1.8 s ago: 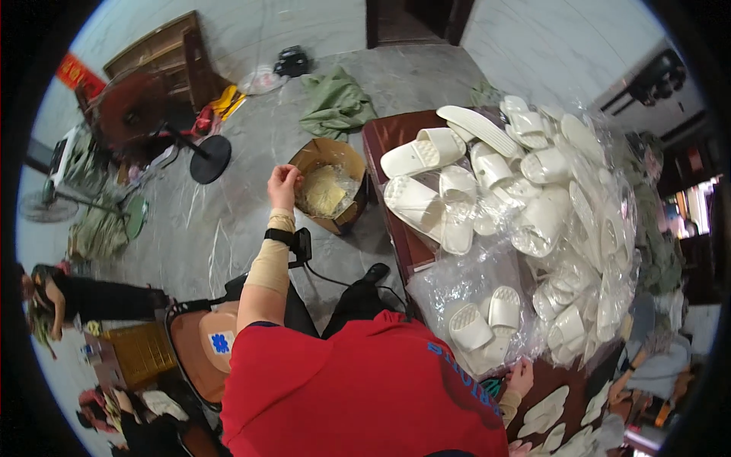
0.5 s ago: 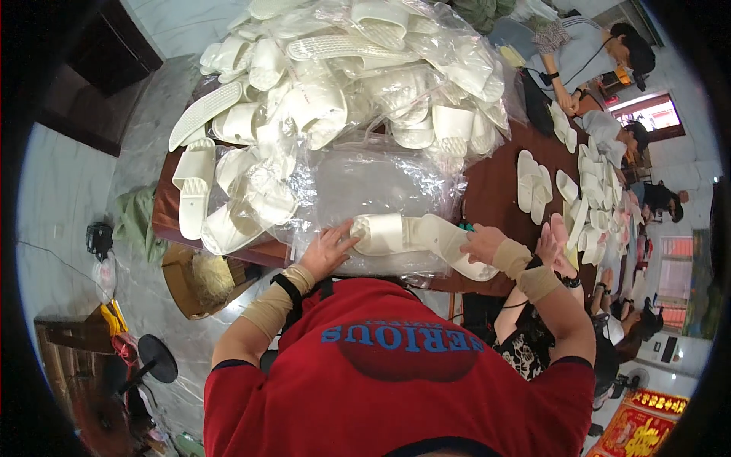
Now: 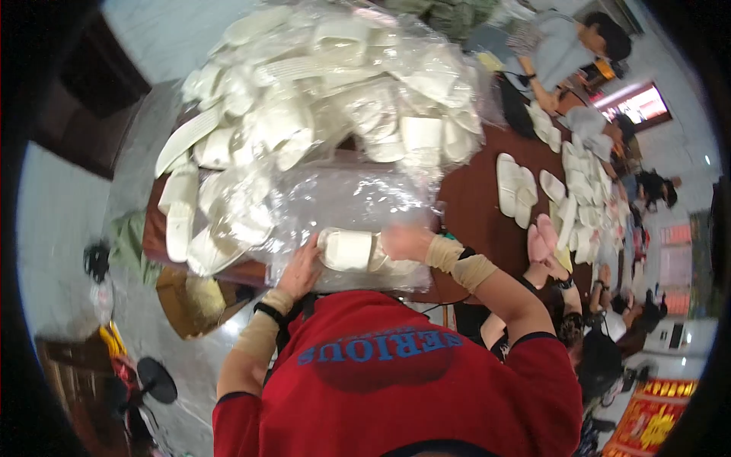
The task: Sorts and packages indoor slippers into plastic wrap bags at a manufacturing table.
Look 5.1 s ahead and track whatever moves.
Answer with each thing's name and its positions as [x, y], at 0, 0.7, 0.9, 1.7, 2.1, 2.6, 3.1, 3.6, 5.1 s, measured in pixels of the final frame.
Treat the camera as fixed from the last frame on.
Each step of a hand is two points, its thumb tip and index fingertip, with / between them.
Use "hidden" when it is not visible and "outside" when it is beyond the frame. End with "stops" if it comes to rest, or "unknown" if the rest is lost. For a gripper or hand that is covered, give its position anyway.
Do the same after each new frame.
pair of white slippers: [363, 250] [482, 179] stops
pair of white slippers: [228, 223] [228, 223] [228, 223] [230, 222] [221, 211] [341, 231] [341, 231] [343, 234] [494, 221]
left hand: [318, 272]/[321, 250] [315, 290]/[318, 275] [259, 274]/[251, 267] [213, 221]/[211, 218] [240, 218]/[238, 217] [299, 254]/[291, 225] [301, 262]/[291, 234] [301, 261]/[293, 235] [302, 242]/[295, 216]
right hand: [395, 257]/[391, 250] [404, 255]/[395, 236] [381, 283]/[358, 261] [384, 282]/[362, 265] [383, 282]/[362, 263] [382, 285]/[367, 266] [405, 198]/[400, 193] [375, 230]/[376, 204] [524, 244]/[536, 238]

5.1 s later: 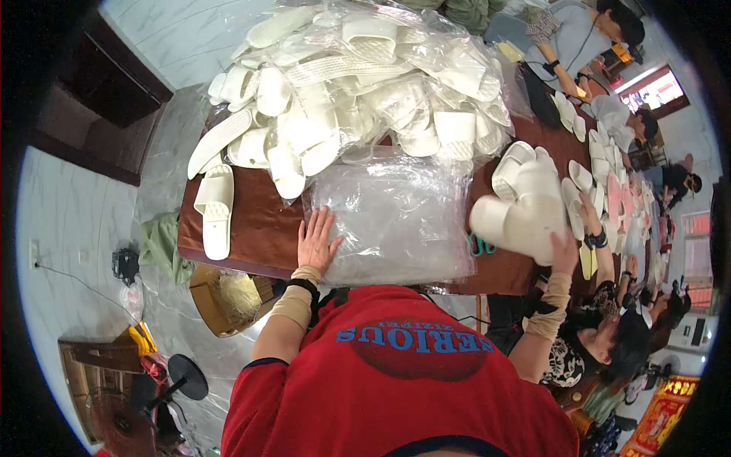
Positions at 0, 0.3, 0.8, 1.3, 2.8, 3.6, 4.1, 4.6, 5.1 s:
pair of white slippers: [525, 211] [457, 185] [418, 227] [412, 224] stops
teal-handled scissors: [481, 243] [481, 243] [481, 243] [481, 243] [452, 238] [459, 202] [482, 233] stops
left hand: [340, 238]/[332, 213] [337, 240]/[329, 215] [329, 235]/[326, 213] [374, 213]/[375, 202] [370, 216]/[375, 217] [335, 217]/[342, 215] [205, 300]/[209, 295] [214, 318]/[216, 315] [227, 315]/[221, 315]
right hand: [555, 234]/[565, 227] [503, 215]/[507, 198] [448, 231]/[451, 221] [484, 232]/[489, 222] [450, 252]/[465, 222] [457, 213]/[467, 189] [481, 217]/[484, 210] [472, 249]/[475, 240] [454, 288]/[455, 279]

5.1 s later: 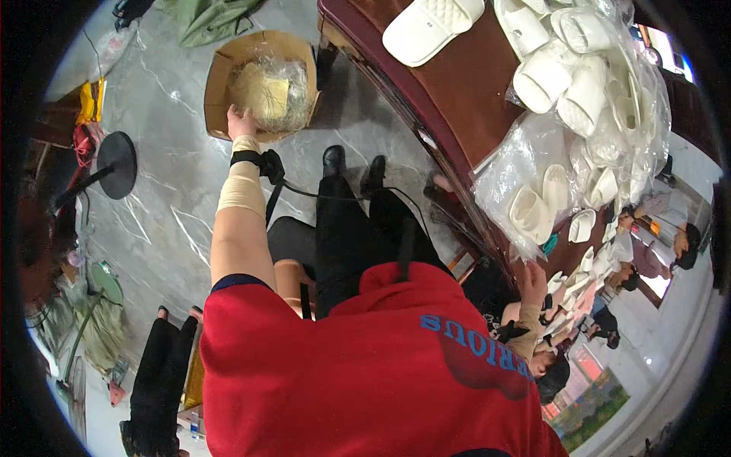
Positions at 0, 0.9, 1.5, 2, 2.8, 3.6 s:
left hand: [246, 110]/[234, 106] [259, 239]/[260, 234] [259, 224]/[260, 220] [270, 218]/[270, 212] [295, 254]/[295, 250] [299, 251]/[300, 245]
right hand: [528, 269]/[530, 263] [459, 184]/[473, 143] [469, 184]/[478, 142] [468, 185]/[478, 137] [459, 180]/[468, 136] [464, 176]/[474, 138]

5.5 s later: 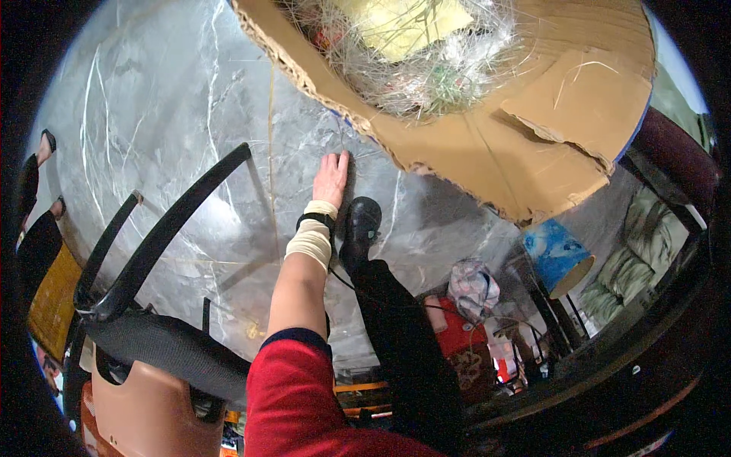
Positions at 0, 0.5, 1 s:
bunch of thin plastic ties: [340, 151] [318, 212] [88, 164]
left hand: [340, 176]/[344, 160] [307, 192]/[304, 196] [60, 142]/[63, 149]

